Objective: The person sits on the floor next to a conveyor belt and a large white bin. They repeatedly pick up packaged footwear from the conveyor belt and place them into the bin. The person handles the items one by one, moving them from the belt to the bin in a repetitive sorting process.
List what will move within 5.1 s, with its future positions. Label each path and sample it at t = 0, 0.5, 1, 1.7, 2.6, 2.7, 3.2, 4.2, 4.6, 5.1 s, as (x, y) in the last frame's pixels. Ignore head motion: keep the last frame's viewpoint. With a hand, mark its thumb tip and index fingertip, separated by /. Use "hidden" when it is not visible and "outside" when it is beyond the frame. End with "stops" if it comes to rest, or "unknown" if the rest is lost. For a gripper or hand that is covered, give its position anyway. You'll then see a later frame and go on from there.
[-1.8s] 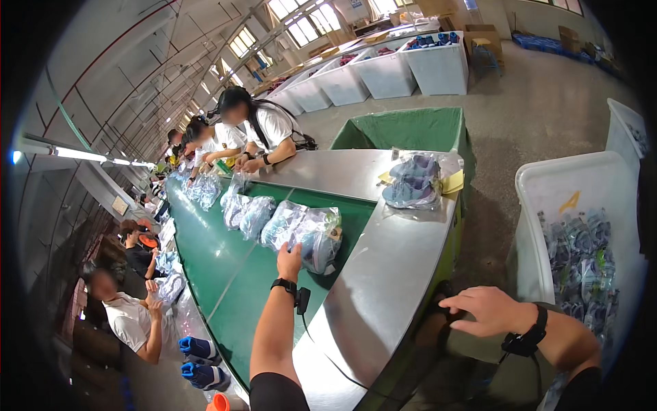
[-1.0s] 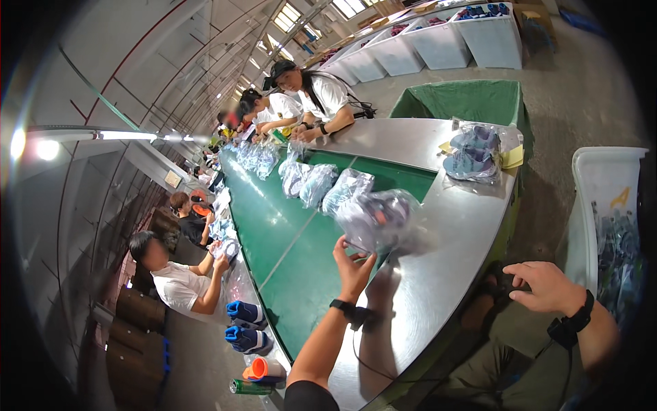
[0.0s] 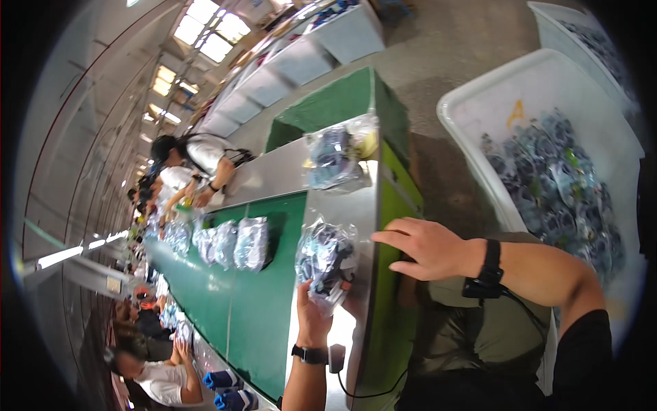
bagged pair of blue and purple shoes: (326, 262) (381, 246) (555, 171) (573, 200) stops
bagged pair of blue and purple shoes: hidden hidden hidden hidden (240, 327) (244, 324) (254, 326) (283, 285) (481, 222) (579, 223)
left hand: (306, 280)/(324, 269) (334, 274)/(336, 255) (336, 285)/(334, 271) (337, 284)/(336, 272) (261, 326)/(248, 322) (251, 335)/(233, 335) (241, 336)/(234, 336) (266, 309)/(283, 301) (428, 257)/(445, 244) (400, 298)/(402, 279)
right hand: (396, 271)/(376, 240) (389, 272)/(373, 247) (552, 199)/(560, 170) (537, 235)/(539, 217) (464, 299)/(450, 277) (469, 302)/(455, 278) (468, 307)/(456, 283) (437, 310)/(419, 283) (471, 272)/(468, 253) (581, 236)/(585, 206)

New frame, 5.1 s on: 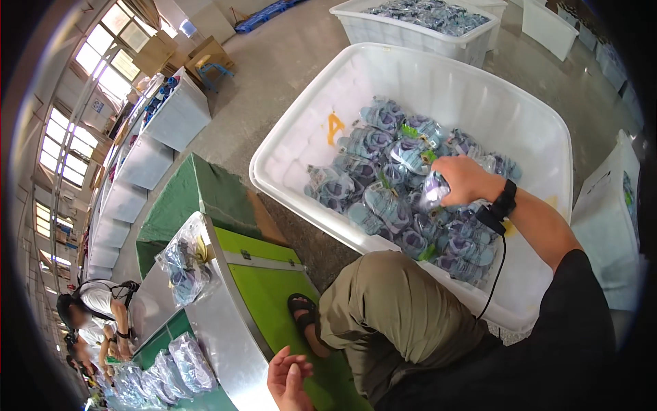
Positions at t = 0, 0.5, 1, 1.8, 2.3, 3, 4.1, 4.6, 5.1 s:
bagged pair of blue and purple shoes: (192, 362) (192, 362) hidden hidden (241, 376) (302, 328) (444, 189) (424, 122) (424, 122)
left hand: (292, 367)/(285, 349) (218, 385)/(207, 380) (196, 360)/(188, 352) (234, 384)/(218, 371) (240, 406)/(221, 405) (290, 372)/(270, 347) (284, 389)/(270, 378) (284, 395)/(277, 385) (224, 408)/(213, 405)
right hand: (444, 200)/(434, 172) (412, 202)/(395, 182) (348, 321)/(350, 313) (351, 323)/(350, 314) (366, 319)/(359, 314) (330, 381)/(298, 375) (463, 191)/(447, 166) (454, 157)/(443, 124) (432, 296)/(417, 276)

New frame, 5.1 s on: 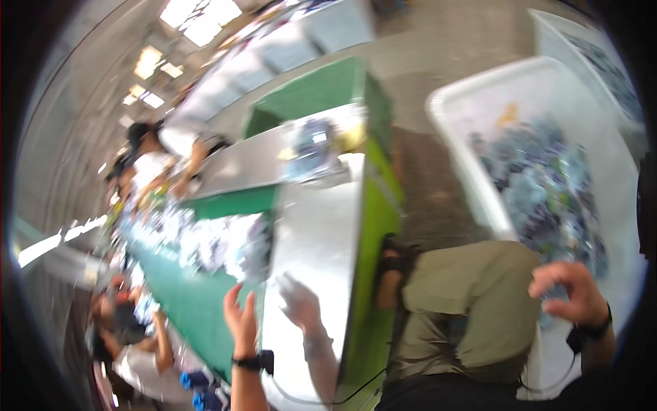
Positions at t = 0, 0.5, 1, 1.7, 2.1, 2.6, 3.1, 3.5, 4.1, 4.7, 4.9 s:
bagged pair of blue and purple shoes: (249, 247) (266, 239) (263, 246) (304, 300) (401, 288) (560, 223) (603, 222) (597, 203) stops
bagged pair of blue and purple shoes: (208, 249) (208, 249) (208, 249) (208, 249) (208, 249) (208, 249) (208, 249) (208, 249) (208, 249) (250, 241) (247, 246)
left hand: (250, 296)/(239, 288) (253, 249)/(245, 251) (258, 266)/(257, 263) (280, 319)/(268, 299) (356, 305)/(355, 278) (512, 324)/(518, 283) (510, 331)/(521, 310) (478, 347)/(487, 328) (293, 288)/(280, 270) (241, 247)/(222, 247) (250, 254)/(248, 260)
right hand: (541, 313)/(541, 289) (525, 285)/(523, 262) (530, 276)/(527, 262) (501, 298)/(498, 284) (421, 353)/(403, 332) (576, 267)/(582, 237) (610, 253)/(622, 229) (590, 248)/(606, 227) (518, 341)/(512, 312) (476, 311)/(473, 298) (472, 312)/(467, 298)

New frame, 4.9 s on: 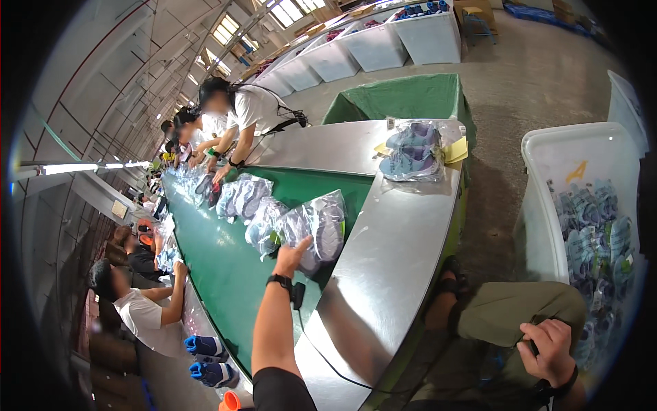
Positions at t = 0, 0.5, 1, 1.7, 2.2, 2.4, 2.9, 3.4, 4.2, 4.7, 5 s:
bagged pair of blue and purple shoes: (313, 231) (310, 254) (364, 291) (382, 294) (503, 324) (541, 321) (606, 311) (609, 293) (595, 296) (591, 293) (596, 290)
left hand: (310, 240)/(303, 244) (314, 294)/(285, 274) (329, 294)/(318, 269) (347, 296)/(346, 275) (432, 319)/(437, 298) (470, 320)/(467, 290) (438, 326)/(437, 306) (427, 329)/(427, 312) (386, 323)/(386, 313) (373, 318)/(373, 309) (375, 318)/(372, 307)
right hand: (523, 345)/(525, 330) (519, 348)/(522, 332) (515, 349)/(518, 329) (509, 351)/(513, 329) (462, 373)/(460, 368) (516, 366)/(522, 351) (598, 344)/(606, 322) (604, 333)/(615, 316) (593, 307)/(601, 302) (572, 313)/(592, 285) (579, 308)/(594, 293)

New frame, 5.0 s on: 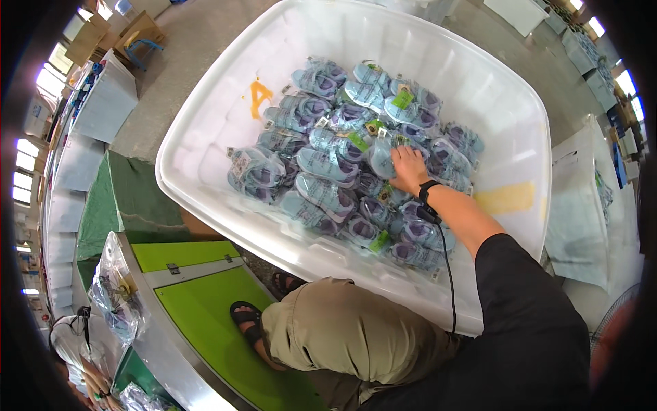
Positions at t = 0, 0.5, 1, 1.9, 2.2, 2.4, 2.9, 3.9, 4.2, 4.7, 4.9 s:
bagged pair of blue and purple shoes: (391, 155) (393, 143) hidden hidden hidden hidden hidden hidden (419, 196) stops
bagged pair of blue and purple shoes: outside outside outside (177, 402) outside outside outside (355, 230) (421, 215) hidden hidden
left hand: outside outside outside/(237, 405) outside/(192, 408) outside outside outside outside/(224, 395) outside/(225, 403) outside/(207, 410) outside/(183, 410)
right hand: (393, 180)/(393, 154) (400, 163)/(398, 137) (404, 142)/(395, 140) (295, 375)/(279, 364) (307, 380)/(286, 372) (308, 387)/(287, 378) (300, 402)/(271, 392) (406, 233)/(387, 210) (438, 215)/(422, 193) (418, 228)/(408, 209) (404, 245)/(393, 227)

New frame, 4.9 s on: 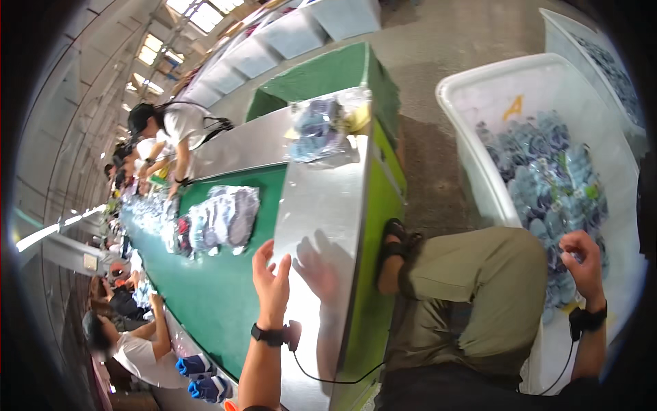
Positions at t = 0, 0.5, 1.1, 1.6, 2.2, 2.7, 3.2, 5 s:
bagged pair of blue and purple shoes: (234, 217) (238, 213) (267, 247) (276, 237) (435, 283) (584, 215) (535, 263) hidden
bagged pair of blue and purple shoes: (203, 226) (203, 226) (203, 226) (203, 226) (203, 226) (203, 226) (203, 226) (265, 238)
left hand: (284, 258)/(270, 244) (252, 230)/(231, 223) (241, 273)/(259, 257) (243, 241)/(260, 225) (360, 275)/(389, 252) (362, 275)/(384, 262) (291, 270)/(296, 253) (233, 259)/(248, 257)
right hand: (563, 259)/(565, 245) (536, 252)/(540, 249) (535, 258)/(538, 250) (528, 256)/(532, 248) (447, 341)/(462, 304) (585, 254)/(607, 219) (545, 290)/(550, 271) (497, 276)/(498, 264)

